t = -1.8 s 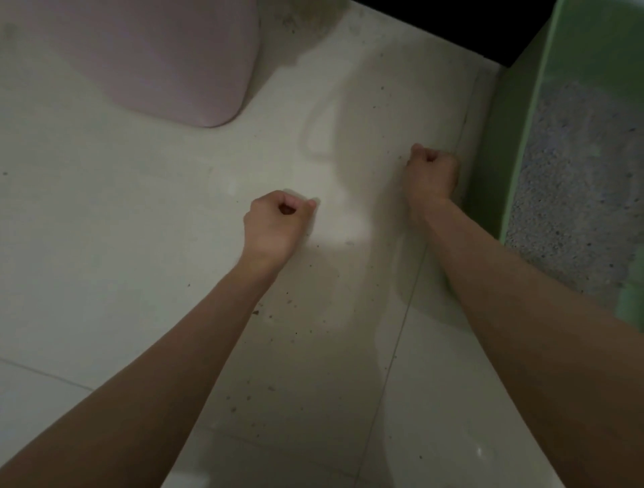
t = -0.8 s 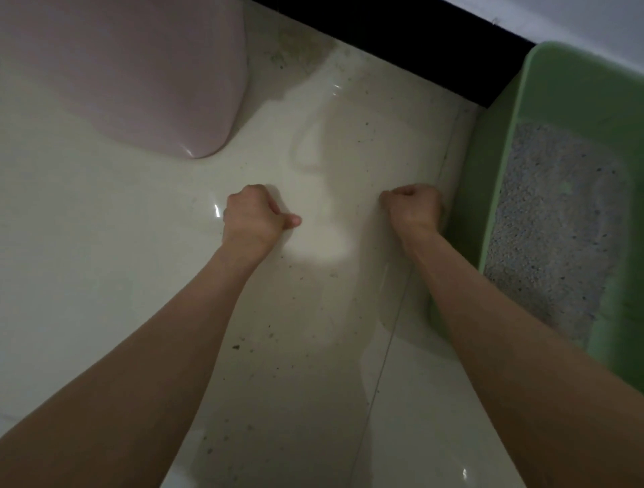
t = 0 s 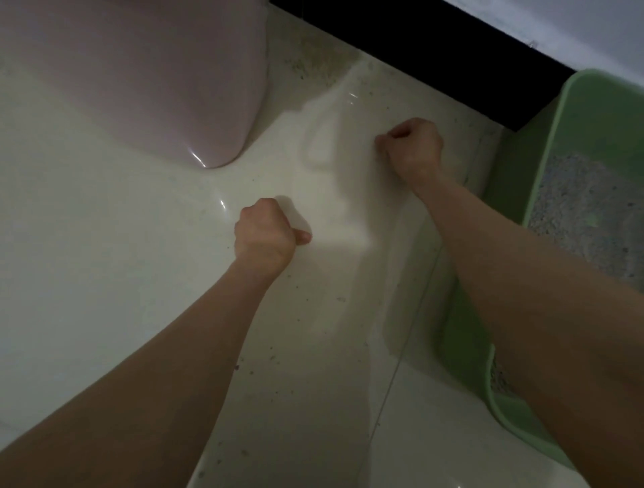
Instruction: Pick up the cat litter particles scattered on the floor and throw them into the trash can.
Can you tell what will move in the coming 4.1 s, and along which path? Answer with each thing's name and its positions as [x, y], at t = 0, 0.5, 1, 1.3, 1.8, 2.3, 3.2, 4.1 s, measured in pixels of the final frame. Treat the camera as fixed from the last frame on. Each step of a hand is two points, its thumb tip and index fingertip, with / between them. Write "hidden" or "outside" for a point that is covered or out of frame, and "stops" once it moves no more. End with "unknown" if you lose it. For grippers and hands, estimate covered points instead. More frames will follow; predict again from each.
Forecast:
bunch of gray litter particles: hidden [334, 247] [327, 269] [322, 281] [315, 301] hidden hidden hidden
left hand: [308, 234]/[279, 222] [312, 232]/[279, 218] [296, 277]/[283, 271] [290, 270]/[284, 272] [238, 272]/[239, 273] [287, 270]/[282, 263] [168, 350]/[166, 348] [171, 373]/[163, 372]
right hand: [381, 138]/[385, 137] [317, 228]/[321, 229] [319, 301]/[320, 296] [307, 291]/[311, 288] [306, 285]/[300, 286] [304, 277]/[302, 284] [296, 314]/[301, 323] [268, 350]/[272, 348]

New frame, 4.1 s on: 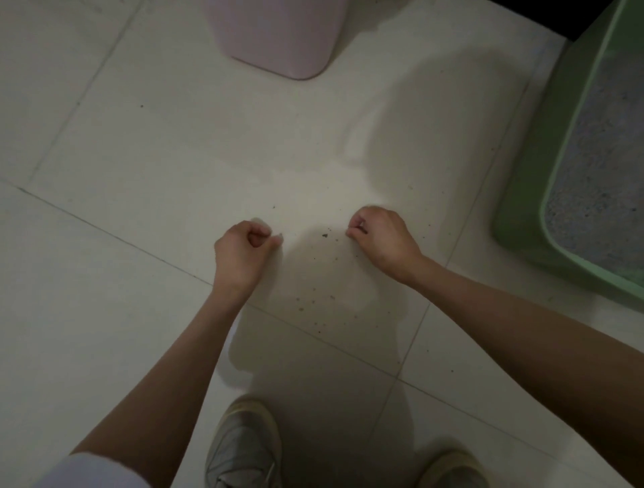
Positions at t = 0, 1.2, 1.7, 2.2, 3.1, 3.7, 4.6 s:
left hand: [280, 233]/[272, 233] [343, 235]/[339, 233] [321, 236]/[319, 243] [333, 239]/[328, 239] [308, 308]/[298, 300] [263, 291]/[271, 290] [267, 295]/[275, 294]
right hand: [350, 224]/[351, 226] [355, 226]/[358, 232] [372, 237]/[375, 235] [364, 249]/[362, 256] [345, 295]/[343, 298] [311, 298]/[315, 295] [311, 283]/[316, 283]

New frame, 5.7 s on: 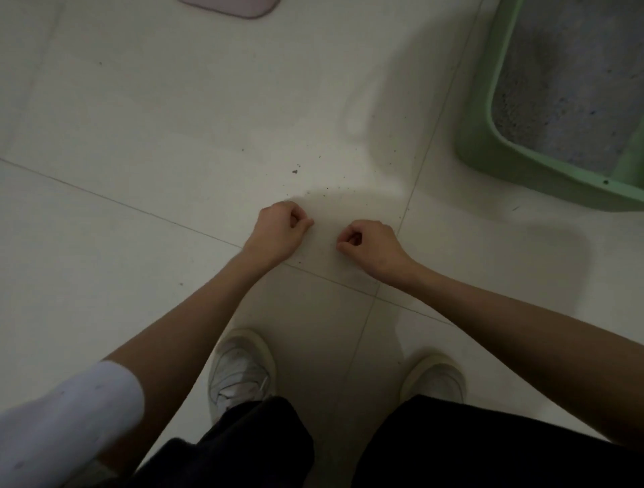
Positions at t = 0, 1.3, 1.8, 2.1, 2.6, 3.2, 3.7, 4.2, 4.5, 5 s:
left hand: [309, 217]/[304, 223] [289, 243]/[290, 248] [307, 256]/[299, 254] [308, 255]/[300, 257] [307, 253]/[298, 252] [325, 246]/[338, 248] [356, 249]/[349, 245] [356, 246]/[351, 243] [354, 246]/[351, 248] [342, 236]/[351, 233]
right hand: [338, 240]/[338, 240] [322, 237]/[322, 246] [393, 261]/[392, 269] [374, 280]/[378, 275] [393, 263]/[388, 270] [427, 277]/[430, 274] [436, 275]/[431, 279] [469, 298]/[467, 311] [449, 321]/[454, 317] [446, 316]/[451, 319]

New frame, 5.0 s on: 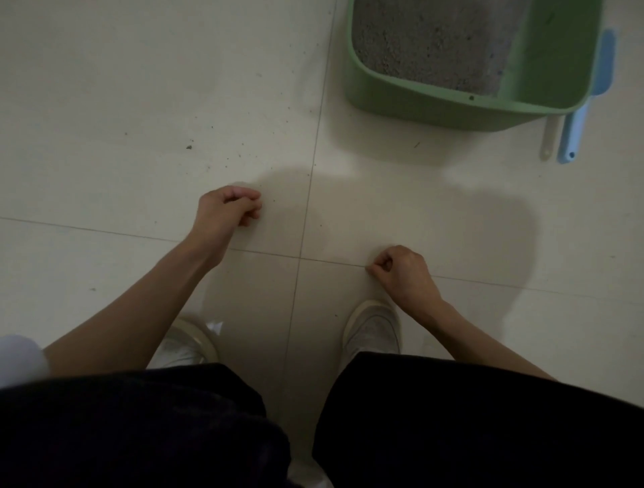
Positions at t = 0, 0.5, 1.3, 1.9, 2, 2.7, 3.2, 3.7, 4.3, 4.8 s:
bunch of gray litter particles: hidden hidden hidden hidden hidden [320, 176] hidden hidden hidden [345, 165]
left hand: [251, 205]/[258, 198] [253, 198]/[260, 202] [269, 197]/[266, 196] [271, 194]/[267, 197] [257, 198]/[256, 203] [222, 236]/[233, 238] [219, 238]/[233, 242] [231, 197]/[241, 202] [248, 142]/[253, 147] [286, 122]/[274, 113]
right hand: [371, 262]/[377, 264] [382, 259]/[380, 261] [379, 260]/[380, 265] [320, 174]/[321, 175] [311, 171]/[312, 170] [308, 163]/[304, 158] [314, 164]/[317, 161] [314, 155]/[311, 155] [293, 105]/[293, 111] [331, 154]/[335, 152]

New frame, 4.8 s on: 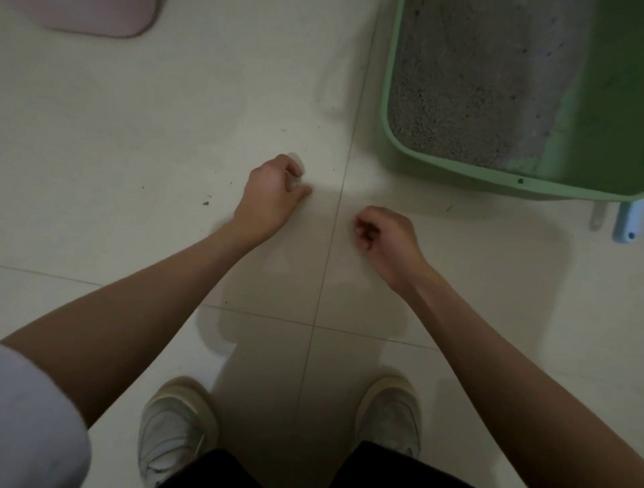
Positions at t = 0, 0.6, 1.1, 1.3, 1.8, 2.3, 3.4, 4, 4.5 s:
left hand: [308, 181]/[297, 170] [305, 166]/[305, 177] [176, 185]/[188, 185] [199, 205]/[208, 215] [289, 201]/[282, 203] [266, 198]/[273, 203] [304, 96]/[306, 102] [307, 88]/[310, 87] [322, 90]/[321, 85]
right hand: [355, 219]/[359, 221] [357, 196]/[353, 212] [322, 122]/[326, 123] [323, 122]/[321, 129] [318, 186]/[333, 205] [321, 206]/[321, 200] [307, 182]/[305, 202] [339, 119]/[359, 107] [342, 115]/[355, 88]

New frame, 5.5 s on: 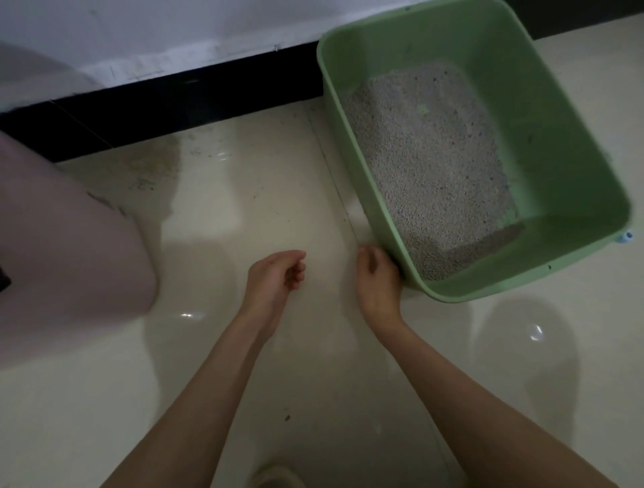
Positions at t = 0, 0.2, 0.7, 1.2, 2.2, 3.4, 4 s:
green litter box: [463, 156] [463, 156] [479, 147] [496, 144] [496, 144] [502, 149] [528, 154]
bunch of gray litter particles: hidden hidden hidden hidden [406, 309] [459, 318] hidden
left hand: [297, 258]/[306, 256] [336, 190]/[341, 200] [378, 156]/[373, 162] [335, 209]/[338, 206] [334, 210]/[334, 213] [437, 192]/[420, 208] [414, 197]/[402, 190]
right hand: [362, 250]/[355, 260] [360, 242]/[350, 253] [403, 247]/[404, 236] [370, 224]/[365, 219] [399, 297]/[398, 292] [446, 304]/[451, 296] [435, 270]/[434, 266]

